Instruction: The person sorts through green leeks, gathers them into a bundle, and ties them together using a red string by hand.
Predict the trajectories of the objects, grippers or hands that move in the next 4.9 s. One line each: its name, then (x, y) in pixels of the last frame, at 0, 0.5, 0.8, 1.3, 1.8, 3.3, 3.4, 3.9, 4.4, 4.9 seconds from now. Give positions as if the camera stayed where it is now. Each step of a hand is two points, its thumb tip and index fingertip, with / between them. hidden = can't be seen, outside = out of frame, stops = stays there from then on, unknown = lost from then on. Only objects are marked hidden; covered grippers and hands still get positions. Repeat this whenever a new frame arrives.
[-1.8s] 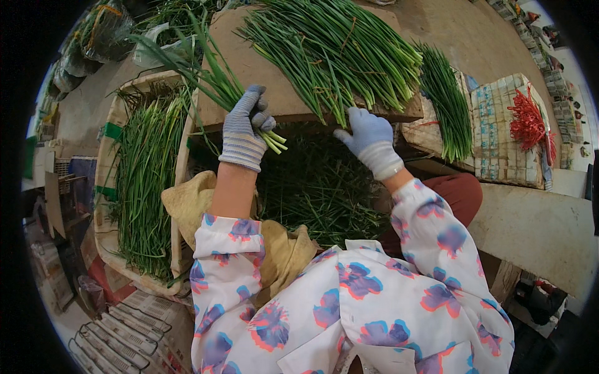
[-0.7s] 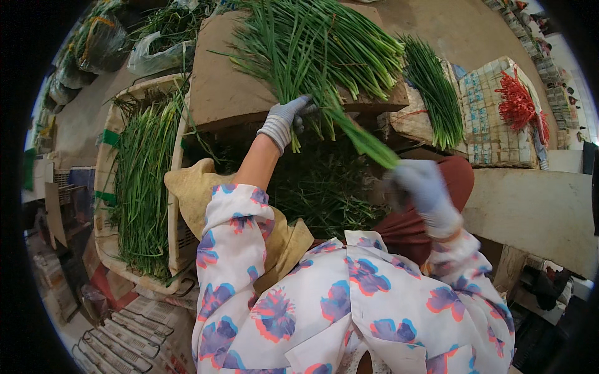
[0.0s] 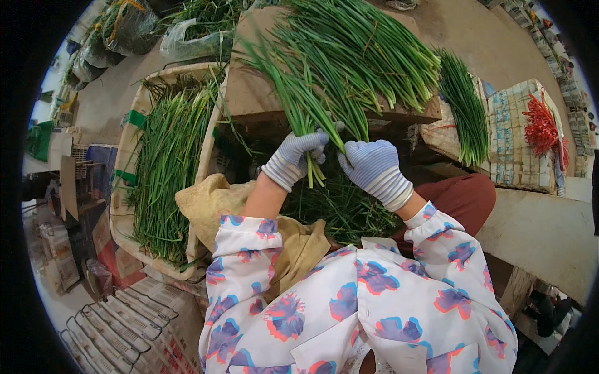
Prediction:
bunch of green leeks: (296, 108) (294, 111) (281, 114) (298, 114) (272, 108) (301, 77) (306, 71) (299, 108) (294, 110) (289, 106)
green leek stalk: hidden hidden hidden (334, 170) (337, 193) hidden hidden hidden hidden hidden
green leek stalk: hidden hidden hidden hidden hidden (453, 31) hidden (316, 115) hidden hidden
left hand: (319, 132)/(326, 120) (314, 129)/(319, 129) (307, 125)/(310, 121) (317, 129)/(320, 126) (295, 118)/(302, 112) (335, 83)/(338, 78) (337, 84)/(341, 82) (316, 128)/(323, 128) (319, 130)/(320, 130) (310, 123)/(309, 125)
right hand: (345, 155)/(356, 155) (325, 145)/(327, 142) (356, 143)/(350, 141) (330, 154)/(331, 155) (364, 207)/(369, 196) (504, 58)/(499, 53) unknown

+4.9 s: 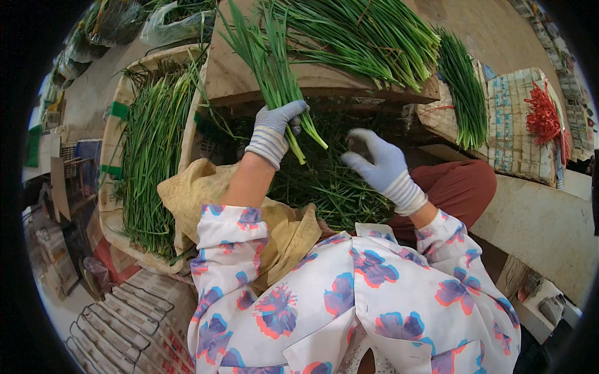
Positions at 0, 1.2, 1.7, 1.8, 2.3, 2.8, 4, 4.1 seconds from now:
bunch of green leeks: (276, 84) (253, 83) (279, 94) (278, 92) (274, 86) (278, 95) (278, 80) (285, 85)
green leek stalk: hidden (335, 73) (303, 101) (306, 100) hidden hidden hidden hidden
green leek stalk: hidden hidden hidden hidden hidden hidden (331, 62) (325, 81)
left hand: (299, 103)/(298, 104) (296, 96)/(301, 93) (313, 111)/(313, 111) (311, 107)/(311, 107) (307, 99)/(312, 100) (310, 115)/(308, 116) (308, 97)/(308, 98) (311, 99)/(312, 99)
right hand: (346, 162)/(352, 144) (377, 116)/(372, 117) (342, 131)/(342, 124) (348, 132)/(348, 123) (350, 132)/(337, 137) (325, 140)/(325, 135) (368, 111)/(361, 119) (356, 130)/(349, 138)

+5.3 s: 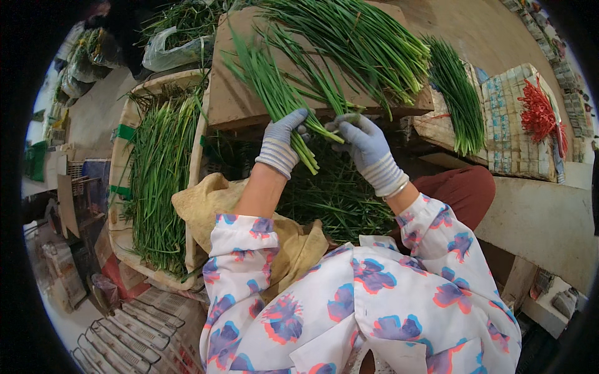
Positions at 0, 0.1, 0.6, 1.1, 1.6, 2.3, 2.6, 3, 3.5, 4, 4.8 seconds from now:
bunch of green leeks: (276, 95) (282, 101) (285, 94) (279, 105) (274, 110) (265, 109) (268, 103) (293, 101) (290, 100) (301, 104) (233, 94)
green leek stalk: (323, 82) (323, 82) (323, 82) (323, 82) (323, 82) (323, 82) (326, 87) (308, 109) hidden hidden hidden
left hand: (304, 111)/(305, 111) (308, 114)/(309, 115) (307, 110)/(310, 109) (310, 125)/(307, 123) (302, 120)/(303, 122) (293, 118)/(294, 118) (299, 112)/(300, 111) (311, 119)/(318, 119) (308, 120)/(312, 112) (318, 131)/(316, 121) (266, 105)/(271, 90)
right hand: (344, 127)/(337, 125) (357, 138)/(350, 133) (346, 141)/(335, 149) (327, 147)/(327, 145) (360, 168)/(351, 164) (342, 197)/(343, 192) (349, 122)/(346, 121) (330, 155)/(328, 145) (361, 170)/(358, 164) (327, 151)/(324, 145) (373, 164)/(376, 156)

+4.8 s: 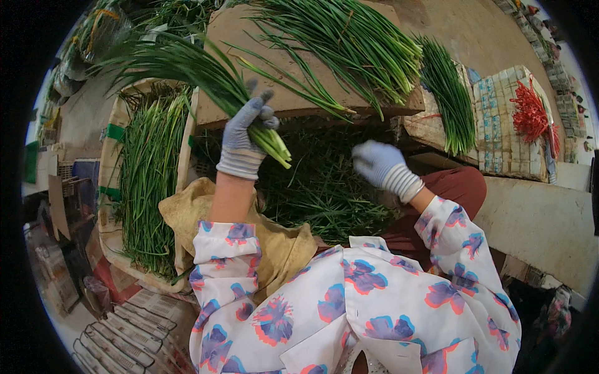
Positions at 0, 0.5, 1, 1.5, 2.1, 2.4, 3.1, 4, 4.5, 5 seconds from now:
bunch of green leeks: (225, 91) (273, 103) (269, 101) (263, 98) (270, 94) (274, 97) (267, 96) (263, 82) (256, 78) (293, 101)
green leek stalk: (309, 93) (319, 109) (302, 119) (300, 115) (306, 116) (307, 113) (304, 116) hidden hidden hidden
green leek stalk: hidden hidden hidden hidden hidden hidden hidden (363, 74) (340, 87) (340, 87)
left hand: (258, 102)/(263, 87) (299, 114)/(299, 114) (295, 113)/(293, 113) (291, 110)/(292, 111) (288, 108)/(292, 97) (295, 114)/(296, 109) (291, 112)/(291, 111) (280, 98)/(291, 93) (270, 91)/(281, 85) (309, 117)/(314, 119)
right hand: (365, 163)/(368, 156) (341, 136)/(334, 136) (340, 135)/(331, 135) (323, 141)/(324, 130) (342, 142)/(333, 135) (322, 145)/(324, 138) (365, 171)/(354, 176) (390, 98)/(394, 93) (380, 101)/(388, 97) (325, 159)/(330, 151)

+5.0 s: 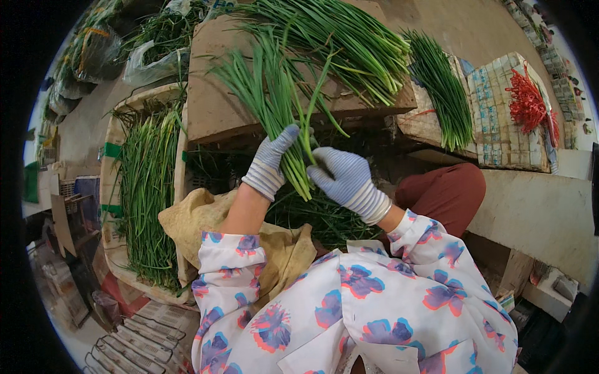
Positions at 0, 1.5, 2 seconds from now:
bunch of green leeks: (276, 112) (88, 197) (194, 95)
green leek stalk: (318, 101) (318, 101) (281, 138)
left hand: (293, 128)/(299, 128) (119, 231)/(130, 175) (221, 112)/(228, 106)
right hand: (312, 169)/(317, 160) (332, 171)/(323, 162) (314, 166)/(314, 157)

